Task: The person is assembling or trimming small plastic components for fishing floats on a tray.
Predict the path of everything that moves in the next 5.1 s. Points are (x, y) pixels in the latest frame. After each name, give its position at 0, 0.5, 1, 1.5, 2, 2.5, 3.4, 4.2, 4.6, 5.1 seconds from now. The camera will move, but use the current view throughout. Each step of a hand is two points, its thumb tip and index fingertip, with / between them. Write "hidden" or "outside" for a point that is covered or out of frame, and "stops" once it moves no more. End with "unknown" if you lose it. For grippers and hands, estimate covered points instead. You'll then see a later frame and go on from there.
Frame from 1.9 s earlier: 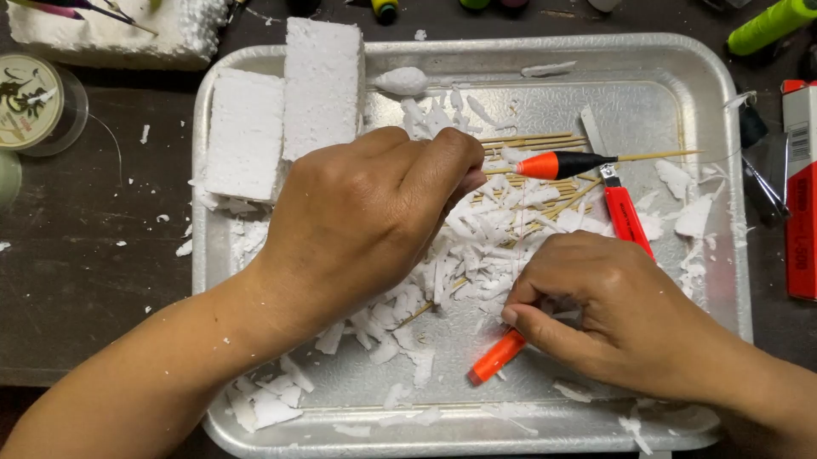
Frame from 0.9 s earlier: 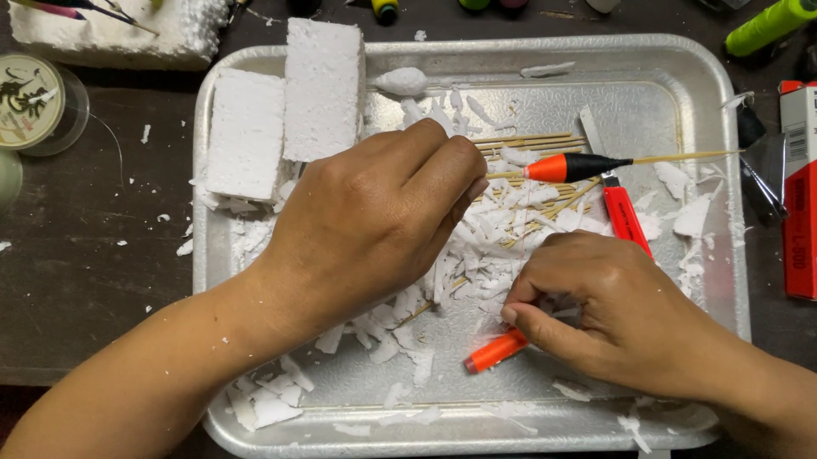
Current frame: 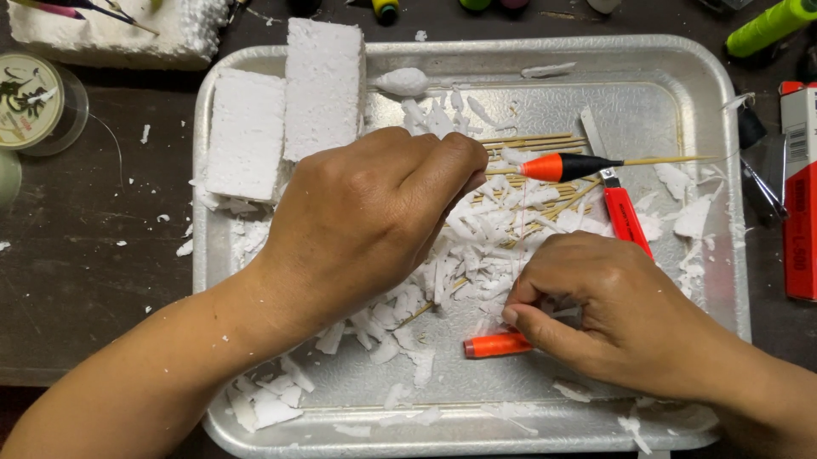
orange and black fishing float on a wooden stem: (569, 166) (571, 166) (567, 168) (561, 165) (549, 162) (554, 162) (561, 166) (559, 158) (558, 157) (545, 161)
slim spool of orange thread: (498, 344) (500, 343) (501, 342) (500, 344) (476, 357) (477, 357) (473, 357) (472, 356) (461, 353) (445, 348)
left hand: (464, 162)/(451, 178) (469, 177)/(465, 161) (464, 161)/(439, 185) (464, 153)/(446, 175) (451, 176)/(469, 164) (443, 151)/(450, 169) (482, 161)/(447, 168) (455, 149)/(438, 174) (470, 157)/(438, 175) (463, 167)/(441, 176)

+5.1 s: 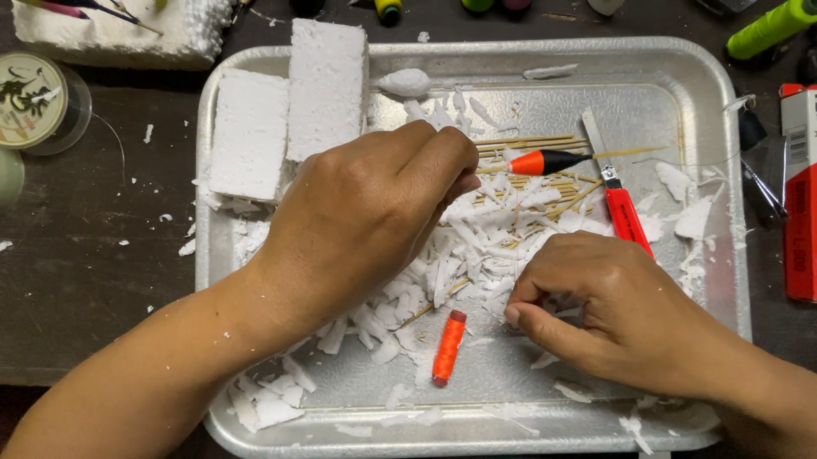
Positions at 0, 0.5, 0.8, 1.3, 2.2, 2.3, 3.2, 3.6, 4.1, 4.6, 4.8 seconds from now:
orange and black fishing float on a wooden stem: (549, 162) (548, 148) (549, 148) (546, 163) (556, 149) (556, 145) (559, 144) (567, 144) (572, 152) stops
slim spool of orange thread: (448, 348) (464, 346) (466, 346) (484, 338) (489, 329) (494, 322) (482, 303) (480, 302) (478, 299) stops
left hand: (467, 168)/(445, 177) (436, 175)/(461, 162) (458, 161)/(452, 167) (459, 176)/(458, 177) (464, 166)/(458, 162) (462, 164)/(456, 160) (461, 167)/(450, 165) (463, 159)/(448, 166) (474, 159)/(452, 166) (478, 165)/(478, 139) (481, 157)/(457, 157)
right hand: (509, 308)/(527, 323) (510, 309)/(525, 322) (514, 307)/(527, 321) (508, 311)/(522, 326) (515, 298)/(527, 318) (522, 294)/(527, 309) (526, 294)/(539, 311) stops

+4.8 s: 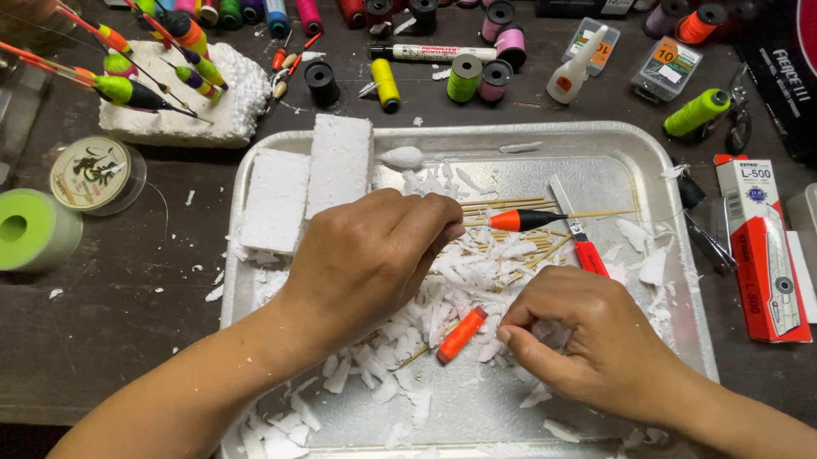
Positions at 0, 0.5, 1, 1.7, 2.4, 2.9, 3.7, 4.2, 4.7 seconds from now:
orange and black fishing float on a wooden stem: (526, 219) (521, 217) (525, 212) (528, 211) (516, 200) (514, 199) (528, 212) stops
slim spool of orange thread: (462, 334) (465, 335) (471, 335) (461, 355) (461, 355) (461, 355) (461, 355) (461, 355) (455, 370)
left hand: (458, 224)/(441, 224) (436, 233)/(459, 211) (451, 225)/(442, 228) (454, 225)/(453, 216) (450, 216)/(447, 218) (435, 221)/(448, 221) (450, 227)/(448, 232) (456, 224)/(456, 222) (445, 228)/(463, 219)
right hand: (504, 330)/(515, 343) (504, 329)/(516, 345) (507, 319)/(513, 333) (528, 317)/(534, 338) (517, 301)/(527, 322) (517, 303)/(517, 312) (507, 315)/(510, 324) (505, 317)/(507, 331) (508, 318)/(512, 332)

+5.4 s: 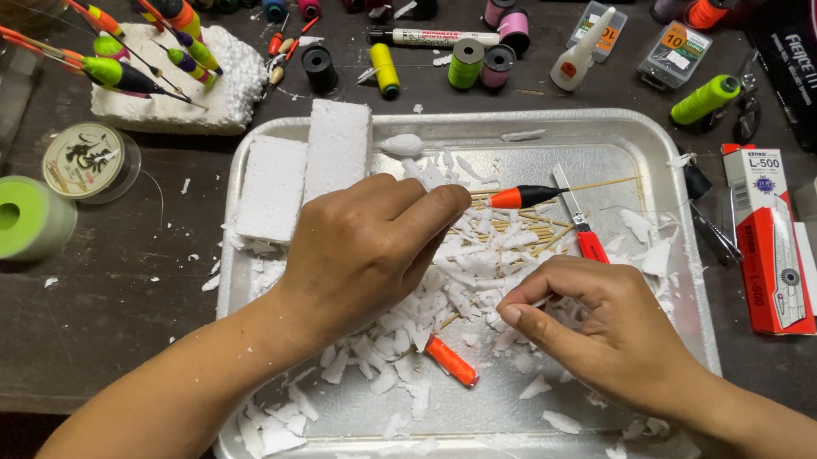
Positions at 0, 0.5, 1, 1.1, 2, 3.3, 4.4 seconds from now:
orange and black fishing float on a wooden stem: (526, 196) (523, 207) (521, 208) (522, 207) (520, 206) (523, 216) (533, 215)
left hand: (447, 203)/(453, 203) (454, 204)/(437, 215) (452, 206)/(440, 215) (453, 208)/(441, 214) (411, 222)/(456, 217) (457, 219)/(445, 224) (463, 222)/(443, 219)

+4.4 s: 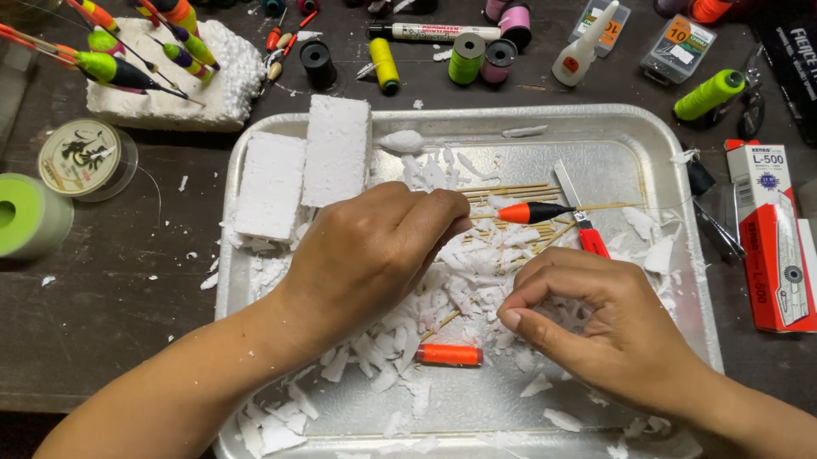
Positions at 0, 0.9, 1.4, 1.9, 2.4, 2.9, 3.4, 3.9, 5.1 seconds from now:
slim spool of orange thread: (449, 354) (449, 355) (452, 381) (454, 382) (459, 373) (459, 373) (461, 371) (462, 369) (465, 365)
left hand: (464, 220)/(444, 218) (461, 215)/(452, 220) (465, 216)/(450, 224) (468, 221)/(457, 225) (453, 226)/(468, 212) (463, 214)/(457, 212) (465, 211)/(455, 213) (436, 207)/(459, 207) (451, 218)/(454, 214)

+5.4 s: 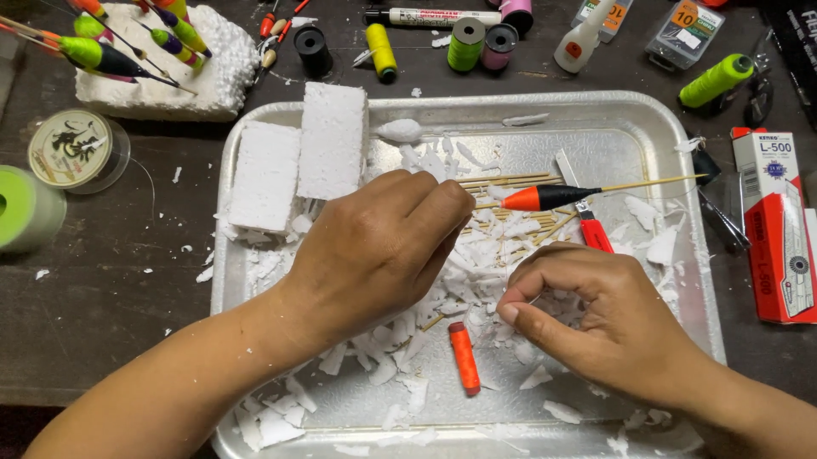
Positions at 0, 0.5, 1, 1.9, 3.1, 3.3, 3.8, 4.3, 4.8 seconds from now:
slim spool of orange thread: (465, 358) (466, 355) (468, 355) (473, 350) (454, 353) (453, 352) (450, 351) (451, 351) (440, 348)
left hand: (462, 209)/(447, 216) (468, 214)/(456, 215) (467, 214)/(465, 203) (442, 212)/(478, 192) (470, 213)/(462, 189) (467, 204)/(452, 203) (464, 199)/(455, 201) (469, 204)/(459, 203) (467, 199)/(448, 203)

